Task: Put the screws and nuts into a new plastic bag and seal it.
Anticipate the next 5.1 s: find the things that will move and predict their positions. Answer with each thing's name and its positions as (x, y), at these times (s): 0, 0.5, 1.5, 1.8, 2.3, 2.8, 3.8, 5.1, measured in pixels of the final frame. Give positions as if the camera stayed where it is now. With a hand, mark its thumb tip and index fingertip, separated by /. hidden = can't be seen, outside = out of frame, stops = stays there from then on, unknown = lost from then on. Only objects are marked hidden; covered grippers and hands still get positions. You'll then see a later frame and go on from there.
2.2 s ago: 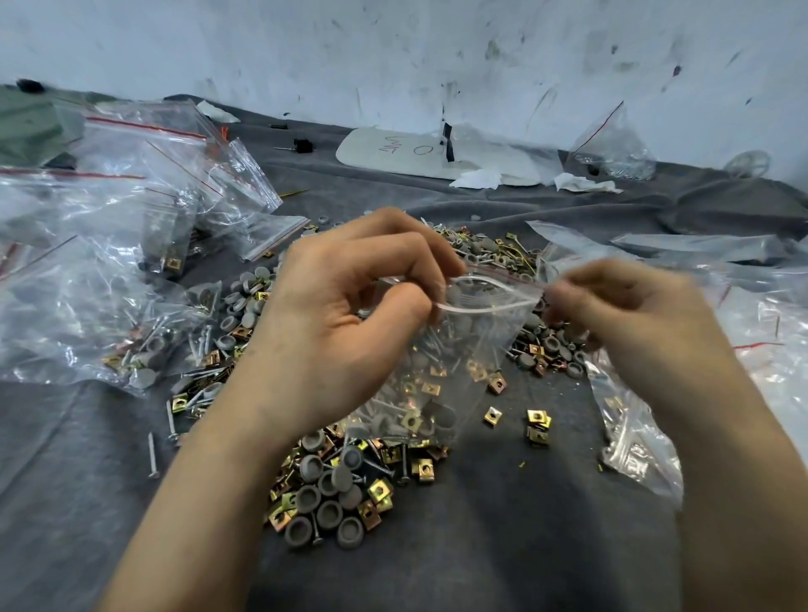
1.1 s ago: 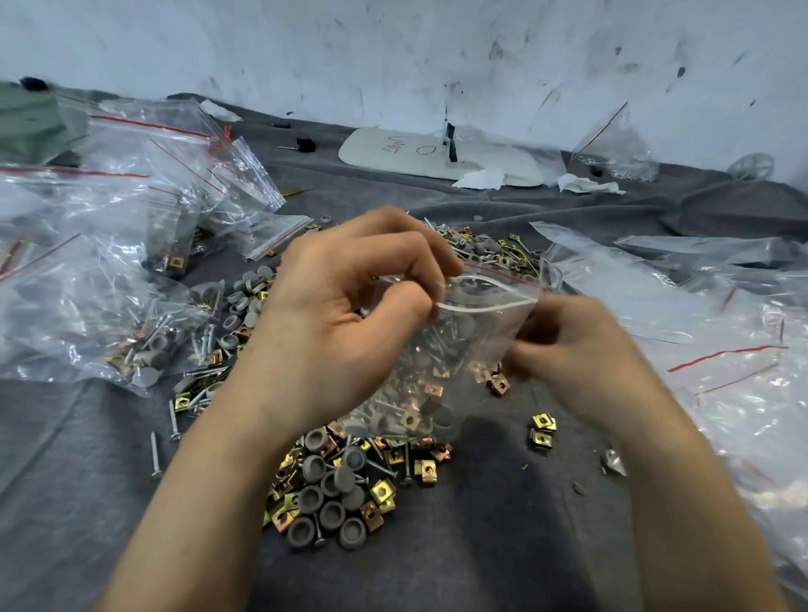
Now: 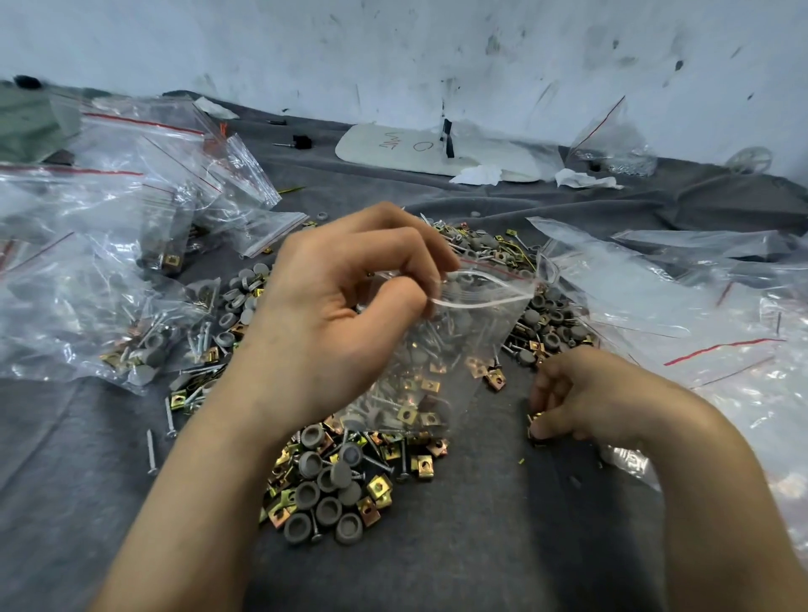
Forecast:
first clear zip bag: (436, 350) (412, 328) (437, 355) (443, 349) (394, 324) (361, 315) (430, 355) (412, 342)
brass clip nut: hidden (495, 378) (478, 253) (439, 413) hidden hidden hidden hidden
left hand: (412, 281)/(432, 316) (381, 260)/(411, 283) (421, 282)/(452, 309) (414, 284)/(438, 314) (367, 241)/(394, 251) (326, 227)/(358, 241) (413, 285)/(434, 321) (390, 274)/(415, 304)
right hand: (524, 443)/(533, 418) (480, 367)/(484, 358) (478, 245)/(495, 230) (519, 227)/(520, 233) (422, 371)/(415, 371) (411, 382)/(415, 377) (521, 273)/(531, 249) (513, 237)/(526, 226)

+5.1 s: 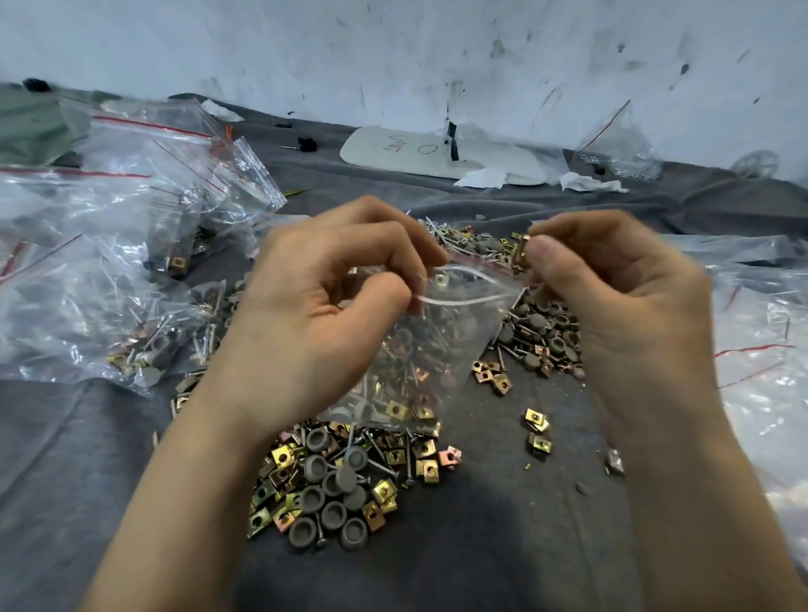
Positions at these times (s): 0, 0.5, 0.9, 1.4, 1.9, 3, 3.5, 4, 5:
first clear zip bag: (420, 347) (440, 358) (461, 340) (467, 353) (469, 359) (471, 368) (499, 351) (391, 302) (121, 304)
left hand: (399, 279)/(423, 309) (427, 288)/(451, 316) (420, 266)/(468, 248) (441, 289)/(476, 183) (469, 304)/(504, 227) (468, 306)/(464, 163) (417, 276)/(413, 200) (384, 257)/(389, 300) (520, 344)/(561, 336)
right hand: (521, 243)/(535, 232) (480, 319)/(484, 263) (541, 297)/(526, 299) (535, 315)/(525, 308) (514, 313)/(508, 308) (514, 327)/(534, 328) (578, 316)/(598, 314) (543, 232)/(528, 231) (575, 337)/(587, 338)

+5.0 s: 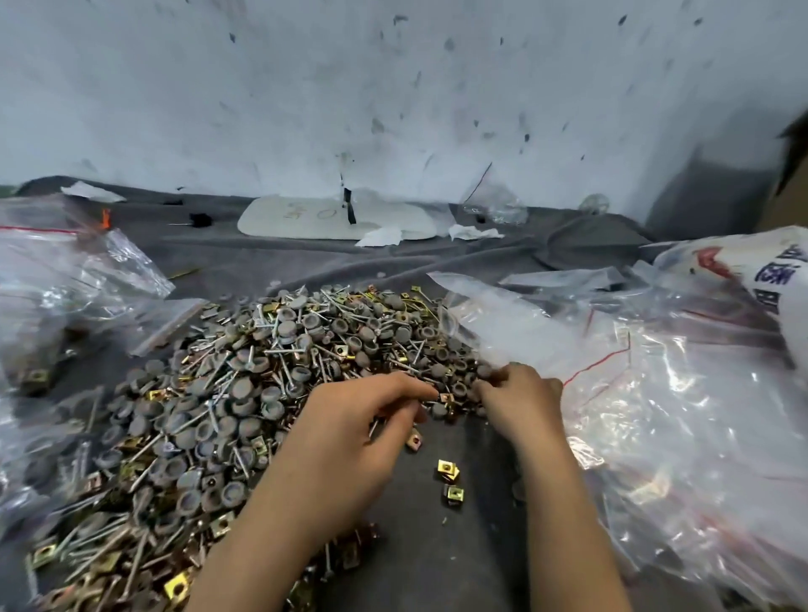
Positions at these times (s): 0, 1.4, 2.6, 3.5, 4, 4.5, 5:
second clear zip bag: hidden (450, 494) (421, 484) (402, 492) (407, 439) (390, 429) (361, 427)
silver screw: hidden hidden hidden (447, 373) (392, 373) (397, 519) (364, 529)
left hand: (414, 405)/(445, 393) (408, 429)/(404, 406) (380, 452)/(400, 473) (354, 415)/(358, 438) (357, 410)/(370, 409) (323, 385)/(345, 373) (294, 377)/(313, 367)
right hand: (475, 378)/(486, 376) (382, 400)/(399, 431) (417, 406)/(437, 436) (428, 367)/(420, 358) (393, 357)/(383, 351) (426, 366)/(423, 365) (397, 416)/(422, 418)

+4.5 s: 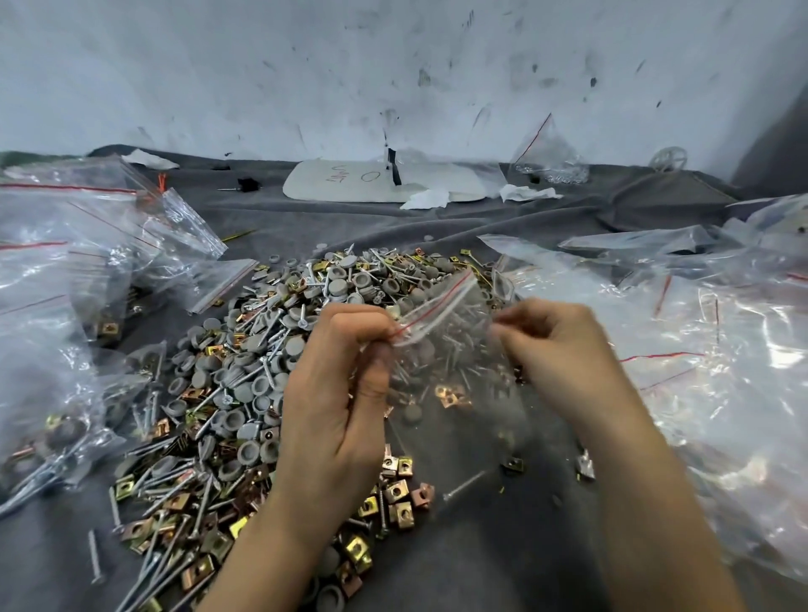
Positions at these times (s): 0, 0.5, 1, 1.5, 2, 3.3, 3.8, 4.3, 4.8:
second clear zip bag: (454, 391) (422, 387) (444, 399) (446, 395) (432, 389) (411, 382) (419, 384) (426, 383) (387, 375)
silver screw: (463, 486) (427, 493) (439, 503) (427, 484) (415, 481) (405, 478) (406, 480) hidden hidden
silver screw: hidden hidden hidden hidden hidden hidden (480, 261) (418, 469) hidden
left hand: (381, 341)/(405, 330) (351, 332)/(370, 322) (385, 339)/(409, 338) (384, 341)/(409, 340) (371, 338)/(394, 333) (335, 325)/(361, 314) (350, 331)/(375, 325) (358, 330)/(387, 324) (317, 319)/(344, 304)
right hand: (483, 329)/(481, 328) (449, 382)/(475, 385) (499, 260)/(487, 250) (488, 277)/(466, 273) (469, 353)/(458, 354) (465, 371)/(467, 366) (479, 270)/(474, 260) (457, 264)/(441, 254) (424, 398)/(409, 406)

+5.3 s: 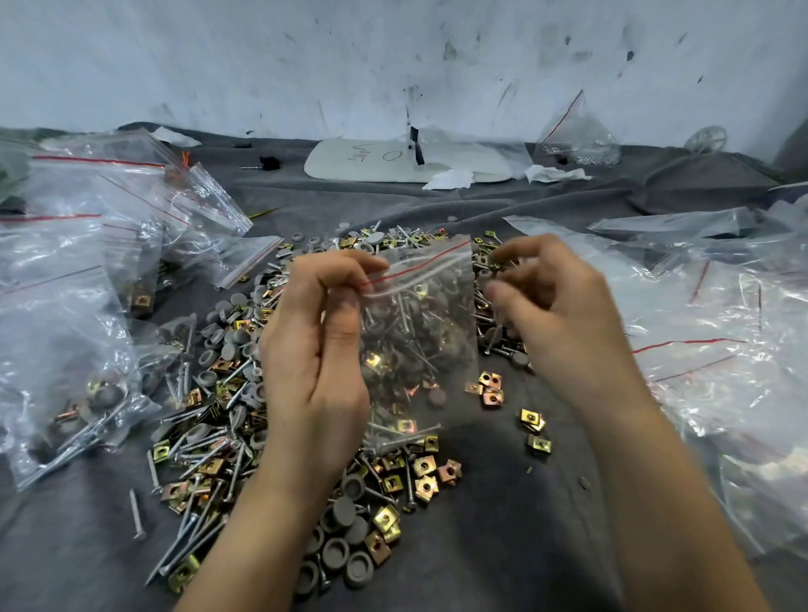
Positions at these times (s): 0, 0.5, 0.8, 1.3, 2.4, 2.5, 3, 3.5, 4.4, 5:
second clear zip bag: (420, 343) (450, 361) (443, 351) (423, 353) (418, 321) (401, 321) (486, 247) (479, 257) (435, 293) (433, 373)
left hand: (346, 285)/(370, 280) (387, 298)/(419, 292) (371, 294)/(398, 289) (353, 291)/(380, 285) (336, 262)/(366, 250) (320, 245)/(335, 226) (440, 355)/(452, 325) (429, 336)/(442, 330) (408, 302)/(420, 276) (393, 326)/(391, 304)
right hand: (481, 283)/(482, 262) (457, 254)/(470, 239) (503, 240)/(500, 243) (435, 343)/(439, 351) (412, 407)/(393, 370) (407, 412)/(382, 406) (467, 302)/(431, 309) (449, 354)/(444, 330) (457, 359)/(446, 349) (452, 387)/(449, 385)

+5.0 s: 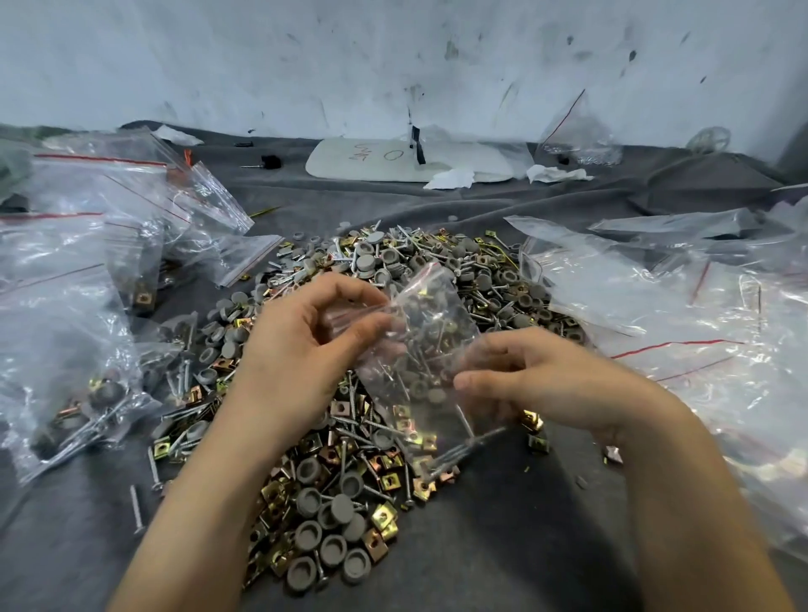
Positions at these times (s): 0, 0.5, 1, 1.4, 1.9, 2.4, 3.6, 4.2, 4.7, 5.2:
second clear zip bag: (432, 372) (410, 332) (417, 325) (415, 330) (482, 376) (446, 342) (468, 348) (441, 306) (455, 310) (471, 314)
left hand: (392, 325)/(390, 303) (389, 298)/(379, 340) (376, 303)/(383, 311) (383, 302)/(398, 308) (488, 314)/(491, 333) (428, 286)/(438, 309) (475, 319)/(477, 321) (436, 283)/(445, 280) (444, 300)/(451, 297) (458, 298)/(462, 299)
right hand: (451, 386)/(448, 384) (373, 412)/(370, 399) (384, 414)/(364, 388) (413, 392)/(379, 377) (471, 261)/(465, 220) (478, 383)/(487, 379) (509, 250)/(517, 219) (452, 396)/(464, 382) (495, 299)/(511, 287) (555, 219)/(573, 195)

